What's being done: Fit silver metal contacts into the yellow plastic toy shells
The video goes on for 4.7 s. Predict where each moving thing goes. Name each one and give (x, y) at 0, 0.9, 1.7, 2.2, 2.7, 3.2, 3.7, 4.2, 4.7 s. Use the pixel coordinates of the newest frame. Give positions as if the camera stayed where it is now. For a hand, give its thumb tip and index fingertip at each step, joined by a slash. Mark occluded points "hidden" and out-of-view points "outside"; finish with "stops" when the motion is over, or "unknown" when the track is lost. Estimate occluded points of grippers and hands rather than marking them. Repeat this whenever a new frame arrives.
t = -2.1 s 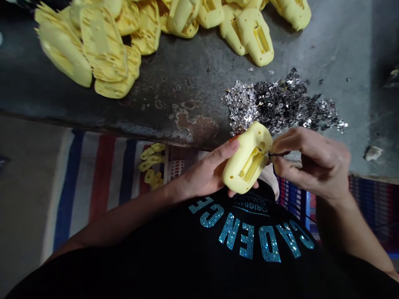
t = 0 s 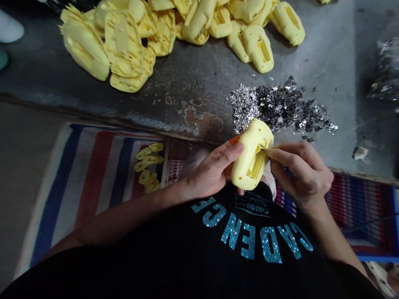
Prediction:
yellow plastic toy shell: (252, 154) (259, 157) (258, 154) (260, 155) (255, 163) (256, 164) (254, 159) (265, 161) (262, 157)
small silver metal contact: (262, 149) (267, 152) (267, 152) (269, 156) (271, 160) (269, 158) (262, 153) hidden hidden
left hand: (244, 140)/(260, 137) (253, 153)/(262, 138) (254, 152)/(260, 136) (259, 173)/(261, 137) (253, 150)/(265, 142) (257, 154)/(262, 143) (248, 142)/(266, 144) (262, 182)/(267, 146) (249, 184)/(256, 154)
right hand: (273, 158)/(264, 154) (270, 154)/(272, 158) (269, 155)/(269, 155) (265, 156)/(269, 159) (275, 162)/(280, 163) (277, 160)/(275, 162) (279, 159)/(275, 159) (263, 162)/(270, 133) (261, 161)/(271, 131)

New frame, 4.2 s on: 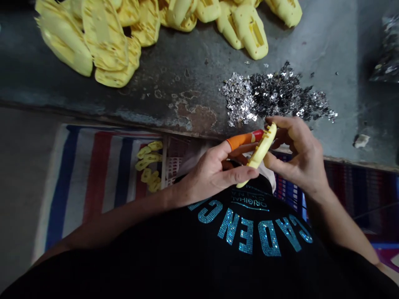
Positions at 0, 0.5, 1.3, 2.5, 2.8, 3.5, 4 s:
yellow plastic toy shell: (259, 152) (256, 148) (201, 111) (220, 122) (226, 132) (240, 146) (238, 145)
small silver metal contact: hidden hidden (208, 112) (226, 121) hidden hidden hidden
small silver metal contact: hidden hidden hidden (248, 145) (248, 147) (248, 130) (243, 133)
left hand: (256, 174)/(261, 137) (243, 176)/(250, 146) (187, 115)/(212, 102) (210, 128)/(225, 110) (213, 130)/(228, 122) (228, 129)/(252, 130) (229, 132)/(249, 125)
right hand: (258, 154)/(263, 123) (256, 153)/(264, 121) (268, 136)/(265, 136) (251, 145)/(250, 142) (251, 147)/(252, 148) (250, 132)/(255, 132) (246, 129)/(247, 136)

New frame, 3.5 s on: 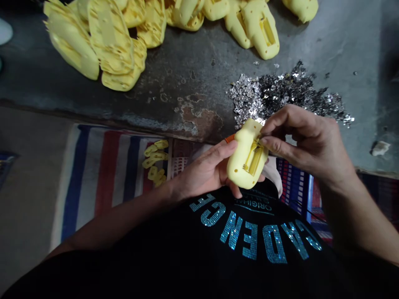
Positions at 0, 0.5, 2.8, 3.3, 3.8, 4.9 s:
yellow plastic toy shell: (110, 36) (110, 36) (110, 77) (246, 168) hidden (254, 149)
left hand: (237, 138)/(261, 136) (237, 142)/(257, 131) (89, 137)/(95, 117) (232, 174)/(241, 153) unknown
right hand: (260, 140)/(266, 142) (256, 136)/(256, 144) (121, 71)/(131, 78) (315, 147)/(297, 130) (337, 124)/(334, 123) (338, 145)/(333, 144)

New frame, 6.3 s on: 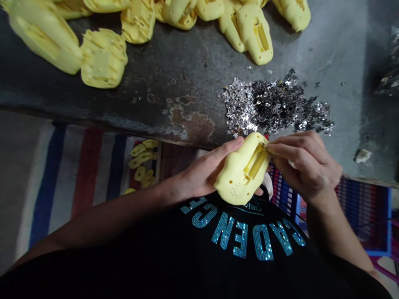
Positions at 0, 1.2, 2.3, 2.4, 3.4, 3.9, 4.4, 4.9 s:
yellow plastic toy shell: (243, 169) (242, 171) (247, 176) (247, 176) (251, 176) (249, 188) (227, 164) (208, 143)
small silver metal contact: (265, 147) hidden (271, 158) (270, 160) hidden hidden hidden hidden
left hand: (250, 139)/(275, 151) (244, 136)/(271, 149) (251, 149)/(267, 150) (251, 150)/(267, 150) (255, 191)/(262, 158) (226, 186)/(251, 158) unknown
right hand: (271, 154)/(266, 149) (277, 157)/(268, 149) (274, 160)/(276, 166) (274, 159)/(276, 165) (263, 168)/(269, 152) (259, 170)/(265, 156) (249, 155)/(247, 152) (251, 158)/(249, 155)

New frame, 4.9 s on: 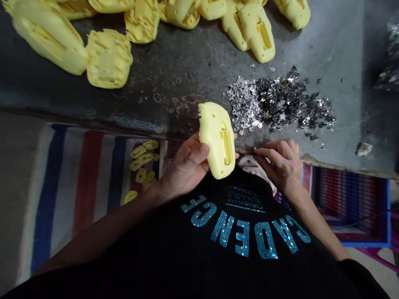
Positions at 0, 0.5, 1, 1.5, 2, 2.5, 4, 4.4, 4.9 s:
yellow plastic toy shell: (217, 140) (227, 144) (241, 156) (246, 159) (247, 158) (248, 161) (260, 157) (246, 150) (253, 141)
left hand: (208, 140)/(220, 117) (217, 141)/(234, 128) (232, 141)/(251, 139) (244, 144)/(254, 141) (244, 143)/(254, 141) (240, 142)/(260, 143) unknown
right hand: (257, 154)/(254, 152) (257, 154)/(257, 151) (263, 152)/(258, 151) (266, 148)/(264, 147) (263, 144)/(259, 144) (263, 143)/(262, 140) (264, 156)/(273, 131) (310, 137)/(310, 133) (308, 143)/(305, 138)

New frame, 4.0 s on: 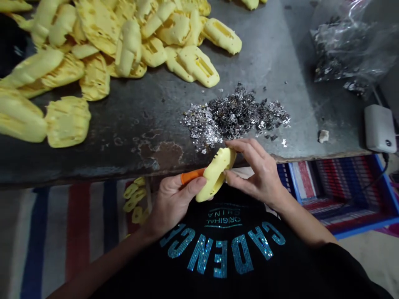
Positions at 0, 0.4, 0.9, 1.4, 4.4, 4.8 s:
yellow plastic toy shell: (216, 174) (207, 169) (209, 160) (217, 166) hidden hidden
yellow plastic toy shell: (199, 66) (199, 66) (199, 66) (199, 66) (196, 73) (197, 193)
small silver metal contact: hidden hidden (273, 140) (241, 157) hidden hidden
right hand: (223, 171)/(219, 148) (272, 138)/(271, 134) (271, 144)/(267, 140) (245, 160)/(245, 160) (206, 99)/(197, 64) (217, 186)/(196, 169)

